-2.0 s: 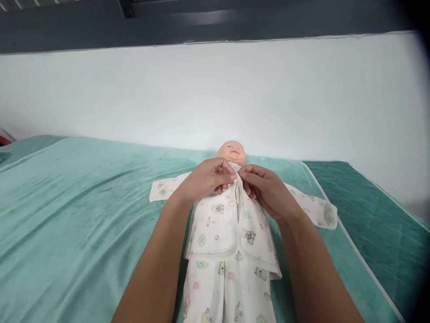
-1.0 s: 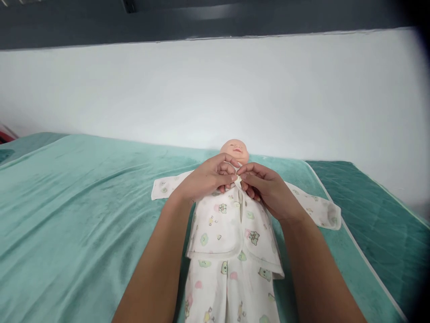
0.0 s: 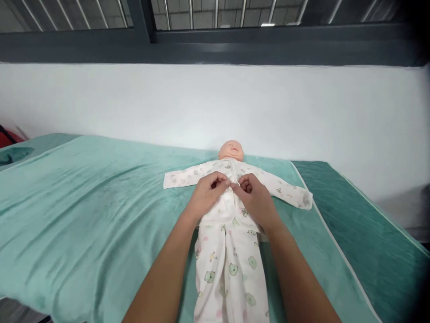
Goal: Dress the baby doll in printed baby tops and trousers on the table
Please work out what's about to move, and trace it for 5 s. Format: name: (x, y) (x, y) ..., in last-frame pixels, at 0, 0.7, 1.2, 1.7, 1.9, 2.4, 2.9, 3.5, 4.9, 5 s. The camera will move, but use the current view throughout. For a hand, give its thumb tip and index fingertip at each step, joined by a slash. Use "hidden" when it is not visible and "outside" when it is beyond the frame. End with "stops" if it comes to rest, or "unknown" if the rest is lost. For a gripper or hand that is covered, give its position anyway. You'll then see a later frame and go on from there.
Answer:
left hand: (231, 178)/(230, 183) (234, 192)/(232, 192) (231, 187)/(229, 189) (230, 185)/(229, 188) (231, 186)/(229, 189) (233, 190)/(230, 190) (227, 193)/(231, 190) (228, 190)/(228, 186) (230, 190)/(231, 192) (230, 190)/(231, 192)
right hand: (235, 180)/(242, 184) (241, 195)/(244, 201) (237, 183)/(238, 189) (237, 182)/(237, 193) (239, 181)/(238, 194) (238, 181)/(235, 191) (237, 183)/(235, 191) (234, 186)/(236, 196) (231, 191)/(235, 194) (232, 191)/(235, 193)

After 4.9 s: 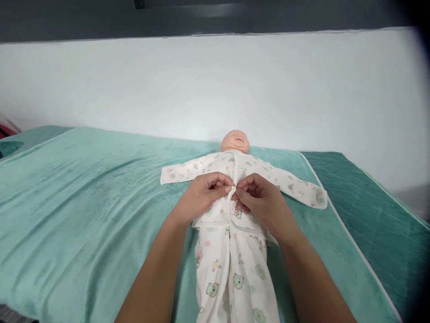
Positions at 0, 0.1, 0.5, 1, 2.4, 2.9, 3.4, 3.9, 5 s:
white printed baby trousers: (235, 275) (235, 275) (235, 275) (235, 275) (235, 275) (235, 275) (234, 292) (231, 299) (232, 302)
left hand: (233, 187)/(234, 190) (233, 187)/(234, 190) (234, 179)/(241, 163) (234, 178)/(243, 165) (185, 180)/(185, 167) (166, 216)/(165, 200) outside outside outside
right hand: (235, 189)/(239, 191) (235, 188)/(239, 191) (248, 179)/(245, 168) (241, 181)/(239, 168) (276, 189)/(279, 176) (308, 261)/(313, 236) outside outside outside

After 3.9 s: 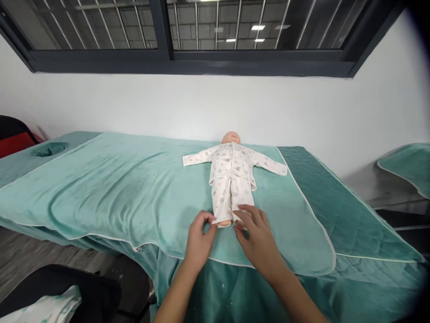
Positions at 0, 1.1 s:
left hand: (215, 222)/(216, 223) (233, 218)/(234, 210)
right hand: (240, 225)/(234, 215) (246, 219)/(246, 222)

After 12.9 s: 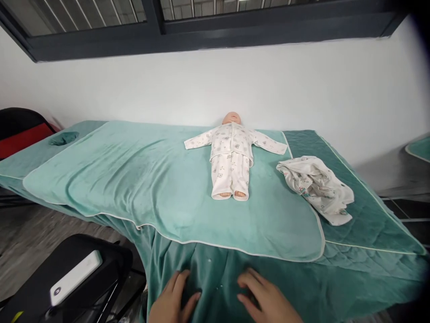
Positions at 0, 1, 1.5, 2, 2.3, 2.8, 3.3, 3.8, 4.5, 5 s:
white printed baby top: (232, 142) (232, 142) (232, 142) (232, 142) (230, 141) (229, 150) stops
left hand: (190, 295)/(189, 278) (189, 280)/(190, 282) unknown

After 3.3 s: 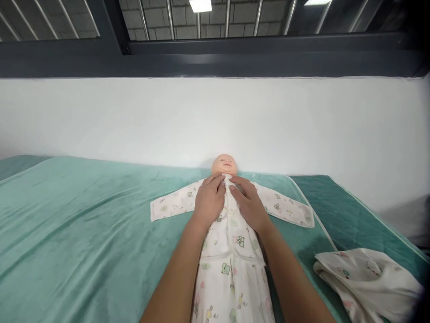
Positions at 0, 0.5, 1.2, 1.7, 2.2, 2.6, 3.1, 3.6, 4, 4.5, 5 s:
left hand: (222, 182)/(228, 177) (222, 182)/(227, 176) (222, 181)/(224, 177) (222, 181)/(227, 178) (223, 182)/(230, 177) (224, 182)/(232, 175) (223, 182)/(230, 174) (223, 182)/(233, 175) (225, 183)/(232, 176) (227, 182)/(229, 178) (230, 191)/(229, 182)
right hand: (234, 187)/(229, 180) (233, 188)/(227, 181) (232, 189)/(229, 179) (232, 189)/(227, 181) (232, 189)/(227, 182) (233, 189)/(229, 181) (234, 189)/(229, 181) (233, 190)/(226, 183) (239, 188)/(234, 187) (239, 186)/(236, 194) (238, 187)/(237, 196)

